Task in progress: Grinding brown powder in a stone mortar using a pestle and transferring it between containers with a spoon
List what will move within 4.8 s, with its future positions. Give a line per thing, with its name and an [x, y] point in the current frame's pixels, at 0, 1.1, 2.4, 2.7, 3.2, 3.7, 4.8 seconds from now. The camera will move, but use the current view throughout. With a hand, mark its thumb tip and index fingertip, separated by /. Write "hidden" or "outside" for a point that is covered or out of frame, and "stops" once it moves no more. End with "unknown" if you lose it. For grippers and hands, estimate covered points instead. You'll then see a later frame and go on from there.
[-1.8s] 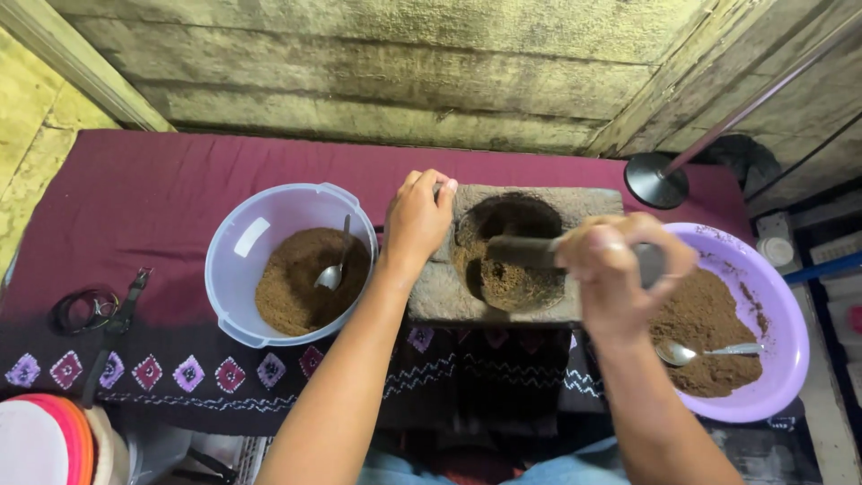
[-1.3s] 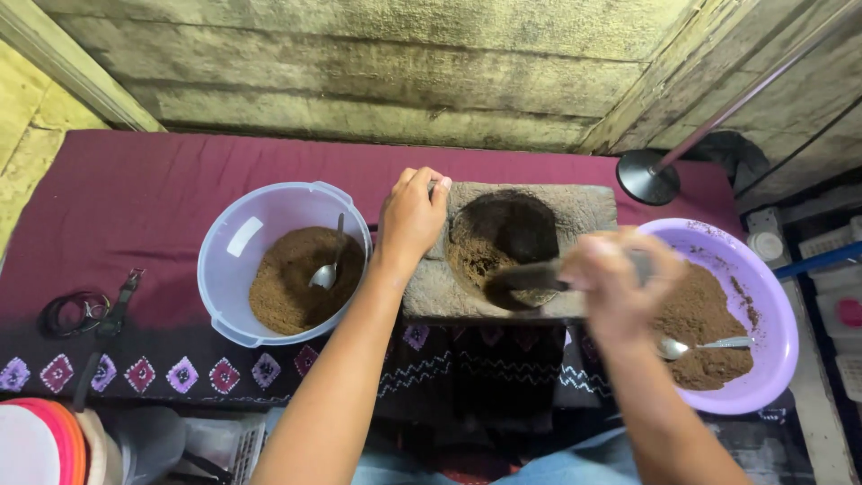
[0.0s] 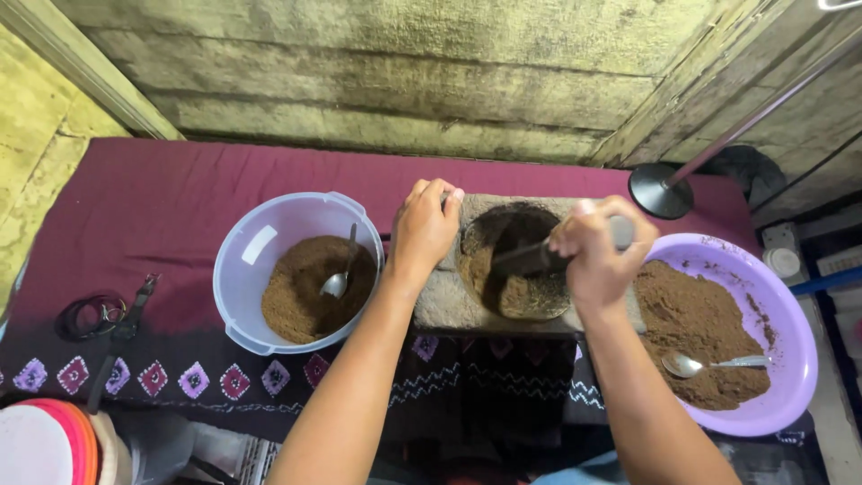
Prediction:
dark pestle with grey handle: [547, 255] [602, 296] [599, 293] [572, 281] [551, 250] [567, 280] [565, 290]
right hand: [574, 206]/[578, 236] [654, 268]/[661, 313] [671, 255]/[673, 279] [616, 243]/[619, 277] [580, 196]/[580, 228] [597, 236]/[600, 268] [619, 267]/[624, 301]

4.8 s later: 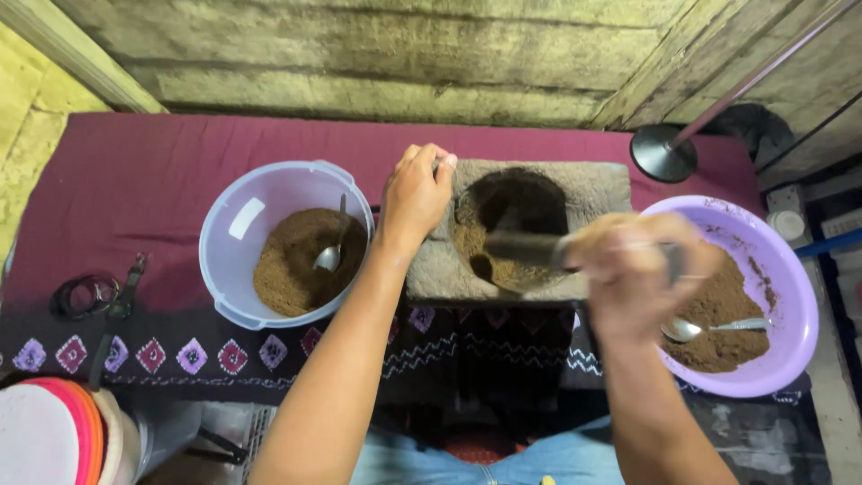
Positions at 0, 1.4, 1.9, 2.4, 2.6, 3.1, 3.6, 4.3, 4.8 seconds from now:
dark pestle with grey handle: [560, 252] [551, 245] [567, 238] [564, 243] [547, 250] [566, 244] [590, 227] [551, 254] [573, 239]
right hand: [617, 226]/[622, 261] [576, 198]/[573, 235] [605, 192]/[606, 229] [610, 204]/[607, 251] [568, 197]/[563, 247] [590, 188]/[588, 237] [641, 170]/[634, 220] [575, 205]/[579, 248] [608, 182]/[607, 226]

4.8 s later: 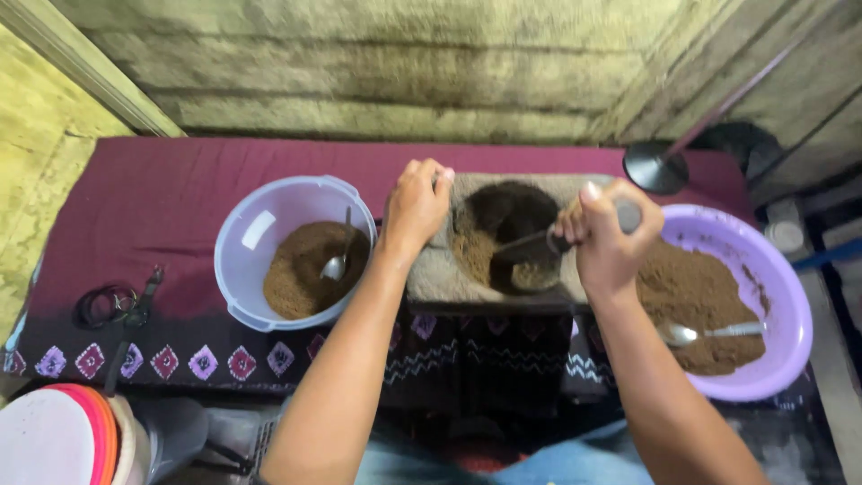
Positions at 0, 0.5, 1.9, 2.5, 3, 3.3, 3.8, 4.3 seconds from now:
dark pestle with grey handle: [555, 240] [546, 239] [532, 222] [552, 236] [556, 224] [554, 226] [547, 241] [535, 228]
right hand: [584, 187]/[586, 227] [571, 187]/[568, 222] [564, 181]/[556, 217] [577, 196]/[583, 231] [593, 186]/[595, 223] [584, 179]/[584, 214] [593, 202]/[590, 236] [549, 167]/[553, 205]

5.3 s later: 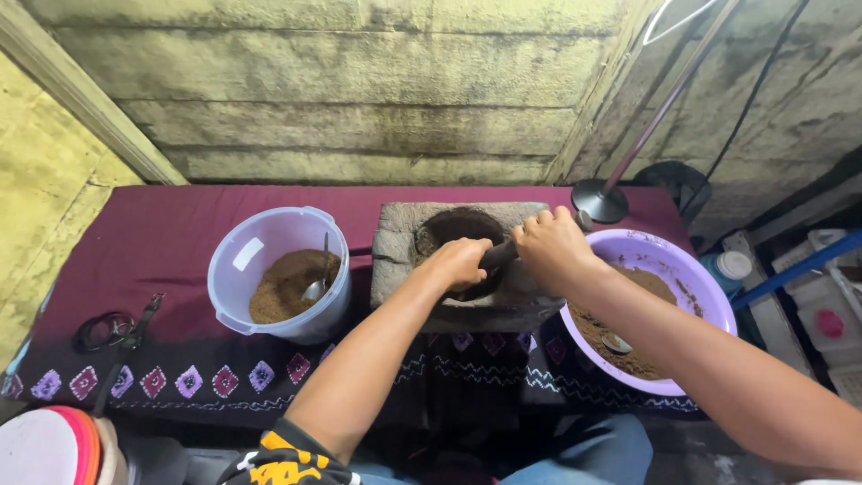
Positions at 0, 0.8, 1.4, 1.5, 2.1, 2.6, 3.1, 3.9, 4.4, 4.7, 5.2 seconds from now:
dark pestle with grey handle: [508, 251] [524, 249] [505, 252] [506, 245] [529, 253] [506, 367] [473, 345] [459, 348] stops
metal spoon: [630, 349] [630, 349] [630, 349] [630, 349] [630, 349] [630, 349] [630, 349] [630, 349] [630, 349] [645, 342] [665, 327]
left hand: [485, 278]/[489, 249] [479, 269]/[492, 245] [461, 270]/[479, 247] [463, 261]/[481, 237] [481, 267]/[489, 240] [457, 380]/[467, 357] [437, 360]/[443, 347] [475, 405]/[487, 381] [595, 370]/[617, 357] [593, 367]/[612, 355] [619, 334]/[643, 319]
right hand: [524, 259]/[525, 239] [551, 268]/[546, 247] [524, 274]/[526, 261] [524, 269]/[528, 254] [556, 279]/[553, 250] [525, 382]/[518, 359] [493, 363]/[489, 345] [545, 384]/[531, 364] [696, 341]/[686, 329] [687, 342]/[686, 337] [693, 329]/[694, 321]

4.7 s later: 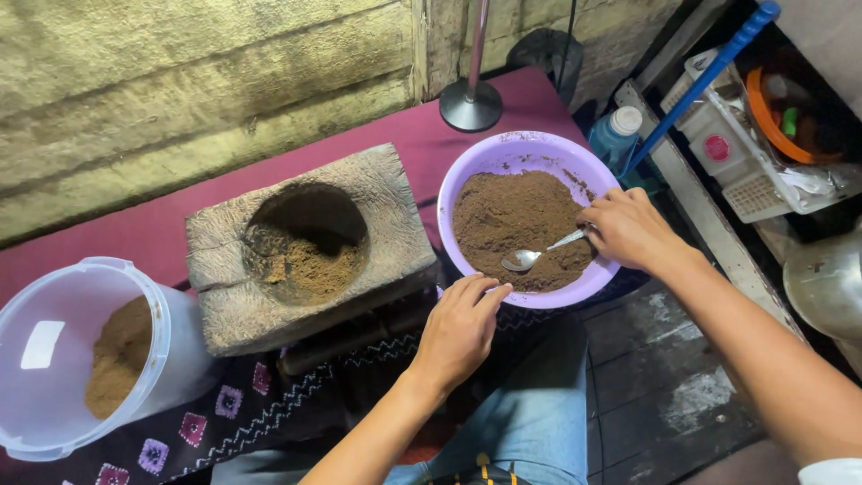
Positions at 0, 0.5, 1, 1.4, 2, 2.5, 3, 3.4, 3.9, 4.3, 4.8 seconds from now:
metal spoon: [547, 249] [552, 239] [535, 235] [437, 204] [293, 282] [296, 265] [300, 267] [289, 255] [268, 248] [293, 250] [260, 254]
left hand: [493, 307]/[508, 289] [501, 271]/[520, 247] [348, 234]/[363, 199] [238, 218]/[231, 190] [225, 221]/[228, 194] [222, 223]/[229, 193] [209, 228]/[220, 195] [217, 223]/[219, 192] [212, 226]/[218, 193] stops
right hand: [587, 233]/[586, 228] [581, 229]/[581, 218] [553, 227]/[544, 216] [492, 187]/[488, 168] [325, 280]/[306, 274] [327, 263]/[321, 266] [321, 274]/[311, 271] [333, 265]/[313, 263] [314, 267]/[285, 265] [338, 261]/[321, 259] [312, 269]/[282, 268]

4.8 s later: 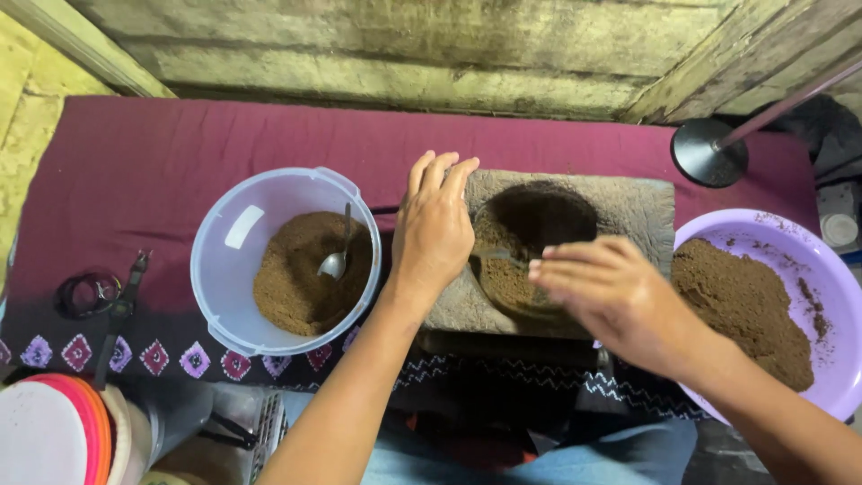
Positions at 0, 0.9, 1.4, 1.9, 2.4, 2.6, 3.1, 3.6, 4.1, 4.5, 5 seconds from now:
metal spoon: [519, 260] [576, 276] [548, 271] [549, 259] [546, 253] [543, 271] [538, 283] [526, 274] [526, 289] [551, 266] [562, 275]
right hand: [557, 297]/[529, 283] [602, 308]/[583, 290] [565, 288]/[555, 278] [564, 265]/[558, 258] [569, 281]/[559, 270] [564, 286]/[553, 280] [562, 296]/[547, 285] [555, 291]/[531, 279] [554, 296]/[532, 287] [573, 289]/[560, 284] [588, 302]/[575, 290]

